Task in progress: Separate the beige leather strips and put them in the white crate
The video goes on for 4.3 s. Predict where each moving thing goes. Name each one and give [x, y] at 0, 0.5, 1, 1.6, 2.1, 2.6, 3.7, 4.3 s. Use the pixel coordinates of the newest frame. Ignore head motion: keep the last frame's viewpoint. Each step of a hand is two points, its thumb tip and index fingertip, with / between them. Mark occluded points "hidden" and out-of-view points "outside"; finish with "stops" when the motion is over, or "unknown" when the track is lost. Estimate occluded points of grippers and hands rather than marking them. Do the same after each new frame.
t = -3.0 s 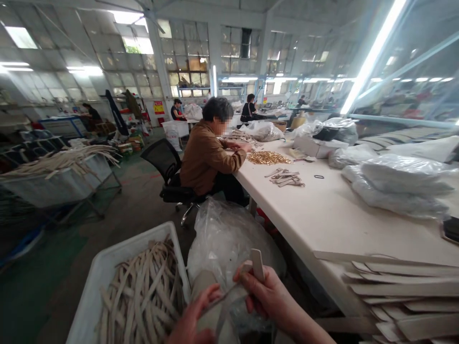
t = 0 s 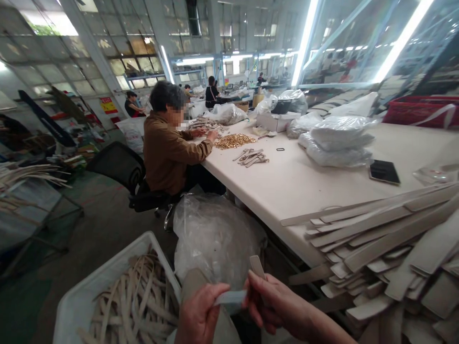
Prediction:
beige leather strip: [257, 270] [226, 266] [208, 275] [205, 292] [194, 321] [184, 325] [155, 336] [178, 328]
translucent plastic sleeve: [229, 298] [200, 293] [174, 311] [173, 315] [164, 311] [169, 321] outside [146, 341]
left hand: [221, 299]/[229, 289] [189, 316]/[197, 295] unknown
right hand: [246, 268]/[241, 305] [210, 288]/[217, 299] [187, 290]/[195, 309] [193, 304]/[196, 329] outside outside [184, 323]/[171, 310] [200, 319]/[191, 302]

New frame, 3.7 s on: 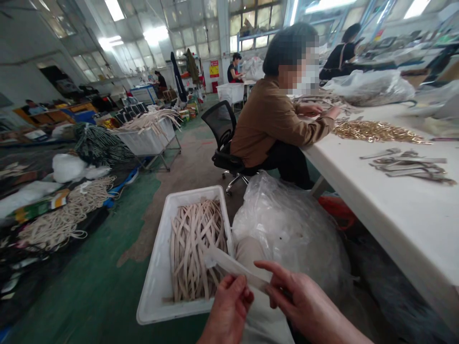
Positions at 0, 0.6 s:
beige leather strip: [242, 273] [264, 286]
translucent plastic sleeve: [224, 264] [236, 271]
right hand: [270, 286]/[254, 266] [291, 301]/[275, 275]

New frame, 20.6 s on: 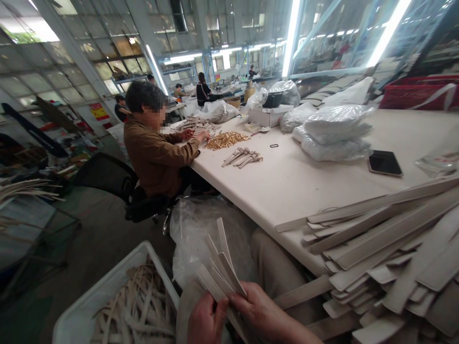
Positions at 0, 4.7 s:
left hand: [222, 295]/[224, 300] [198, 263]/[197, 267]

